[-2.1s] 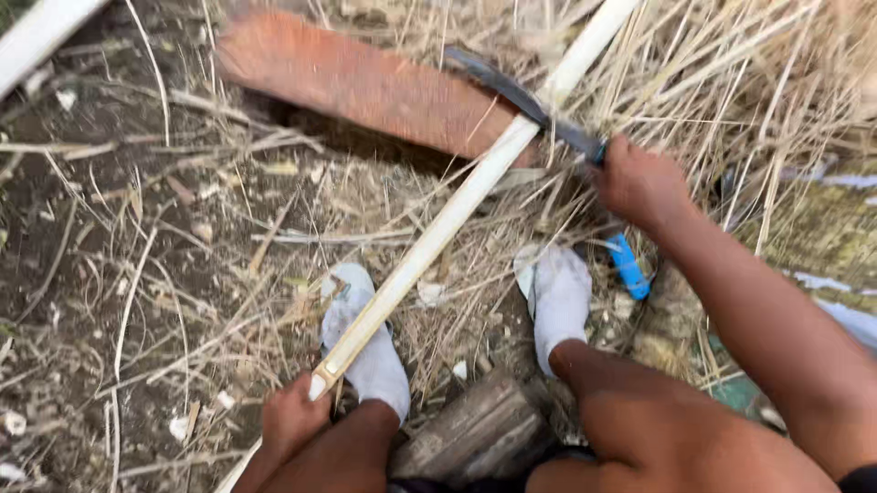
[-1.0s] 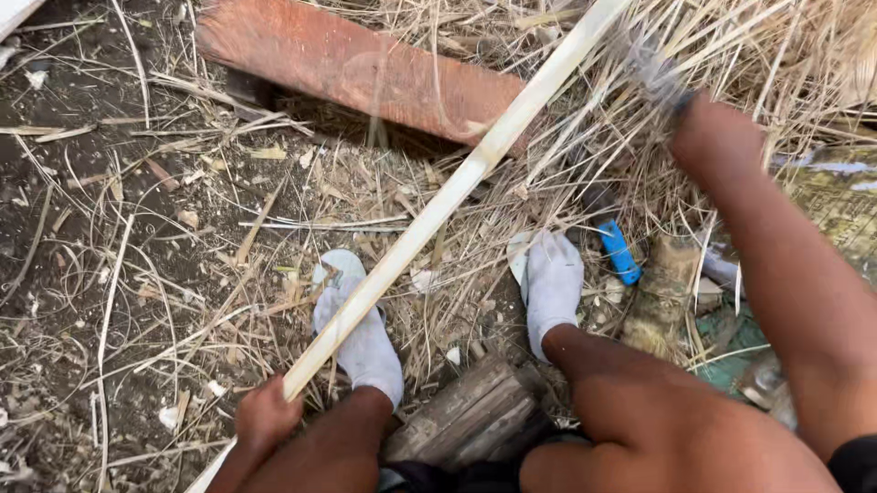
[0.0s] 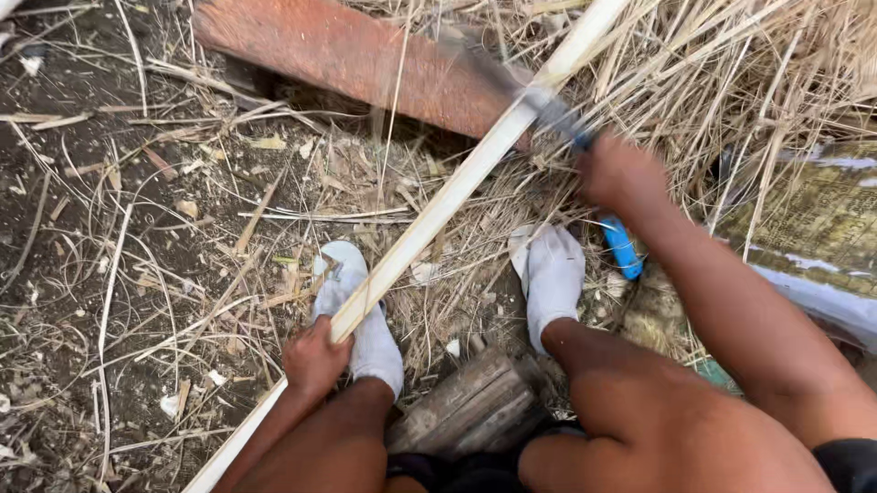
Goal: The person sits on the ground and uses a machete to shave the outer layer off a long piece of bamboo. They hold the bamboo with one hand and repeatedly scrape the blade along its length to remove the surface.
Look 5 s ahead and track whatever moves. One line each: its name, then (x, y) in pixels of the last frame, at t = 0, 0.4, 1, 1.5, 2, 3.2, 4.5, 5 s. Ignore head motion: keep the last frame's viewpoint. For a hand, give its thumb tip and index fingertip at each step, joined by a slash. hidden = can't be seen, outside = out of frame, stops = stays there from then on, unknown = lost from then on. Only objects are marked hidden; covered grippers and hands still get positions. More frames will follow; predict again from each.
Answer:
long pale bamboo strip: (411, 242) (425, 238) (434, 240) (416, 245) (411, 243) (415, 242) (410, 236) (417, 232)
machete with dark handle: (528, 96) (637, 45) (727, 33) (541, 120) (504, 143) (446, 246) (476, 181) (443, 250)
left hand: (353, 335)/(335, 331) (337, 363)/(314, 359) (328, 377)/(320, 359) (280, 243)/(225, 194) (362, 334)/(350, 326) (344, 319)/(339, 315) (351, 324)/(341, 321) (343, 329)/(331, 328)
right hand: (562, 181)/(588, 175) (612, 131)/(643, 136) (707, 98)/(745, 101) (601, 193)/(623, 162) (566, 223)/(578, 208) (537, 252)/(563, 243) (554, 242)/(580, 229) (554, 245)/(579, 239)

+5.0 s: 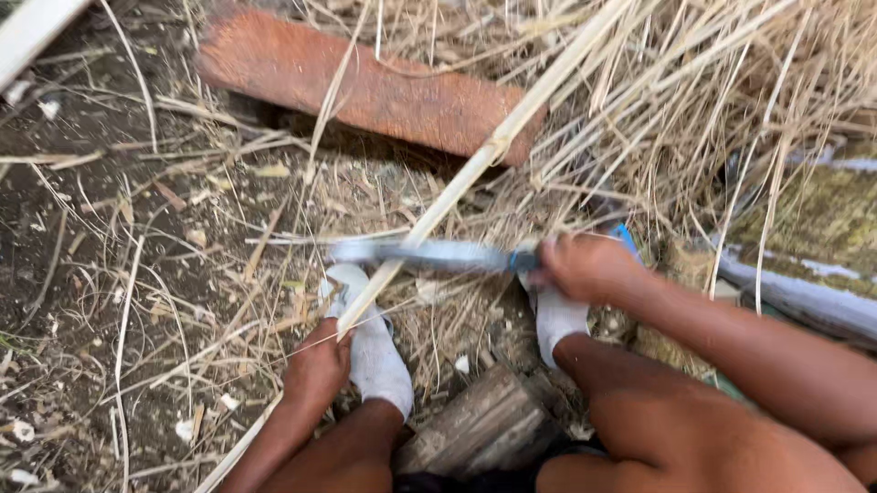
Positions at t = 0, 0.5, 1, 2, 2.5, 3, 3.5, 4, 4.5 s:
long pale bamboo strip: (415, 237) (420, 234) (420, 239) (404, 241) (404, 240) (403, 240) (405, 245) (393, 247) (400, 247)
machete with dark handle: (441, 255) (552, 118) (460, 217) (532, 105) (504, 129) (449, 184) (411, 275) (526, 105) (741, 29)
left hand: (344, 335)/(332, 335) (329, 353)/(323, 359) (337, 352)/(328, 357) (343, 333)/(321, 321) (328, 357)/(305, 339) (312, 371)/(292, 367) (325, 359)/(304, 357) (294, 398)/(273, 381) (289, 405)/(266, 379)
right hand: (551, 247)/(577, 240) (607, 196)/(631, 197) (547, 240)/(572, 235) (563, 199)/(592, 205) (559, 208)/(583, 207) (534, 233)/(558, 229) (512, 260)/(538, 240) (573, 176)/(597, 179) (716, 97)/(747, 111)

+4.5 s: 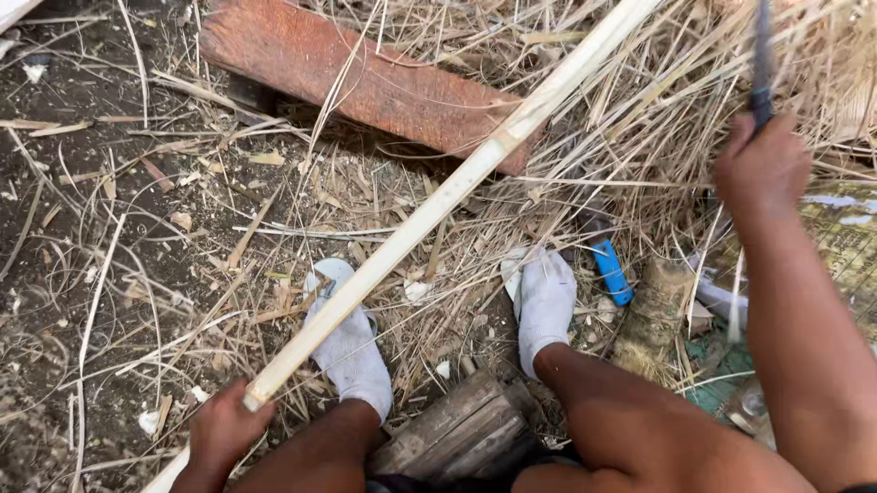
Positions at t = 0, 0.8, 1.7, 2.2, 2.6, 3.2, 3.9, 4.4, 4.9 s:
long pale bamboo strip: (399, 244) (404, 244) (394, 242) (395, 243) (368, 240) (404, 231) (384, 231) (389, 232) (367, 238)
machete with dark handle: (761, 58) (424, 267) (460, 240) (477, 184) (737, 51) (429, 266) (677, 46) (534, 94) (632, 67)
left hand: (273, 398)/(250, 370) (312, 348)/(295, 344) (309, 335)/(302, 333) (281, 349)/(277, 333) (271, 349)/(255, 329) (317, 343)/(315, 333) (275, 361)/(262, 345) (297, 344)/(280, 337) (243, 369)/(222, 349)
right hand: (729, 123)/(757, 139) (523, 268)/(548, 250) (551, 263)/(577, 254) (571, 219)/(603, 216) (722, 125)/(740, 144) (530, 272)/(556, 258) (668, 134)/(696, 148) (577, 182)/(608, 189) (664, 147)/(693, 160)

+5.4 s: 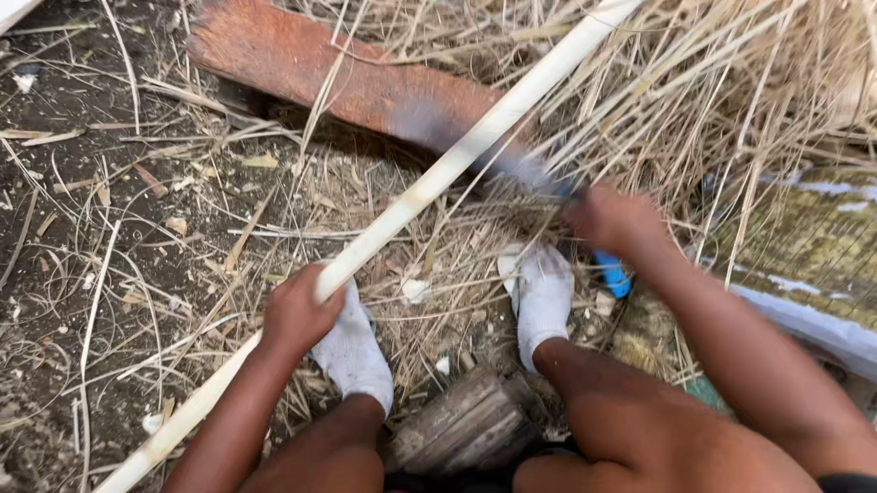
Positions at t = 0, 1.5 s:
long pale bamboo strip: (364, 246) (392, 250)
machete with dark handle: (493, 155) (499, 133)
left hand: (336, 294)/(322, 275) (308, 355)/(290, 351)
right hand: (570, 203)/(604, 201) (550, 215)/(574, 215)

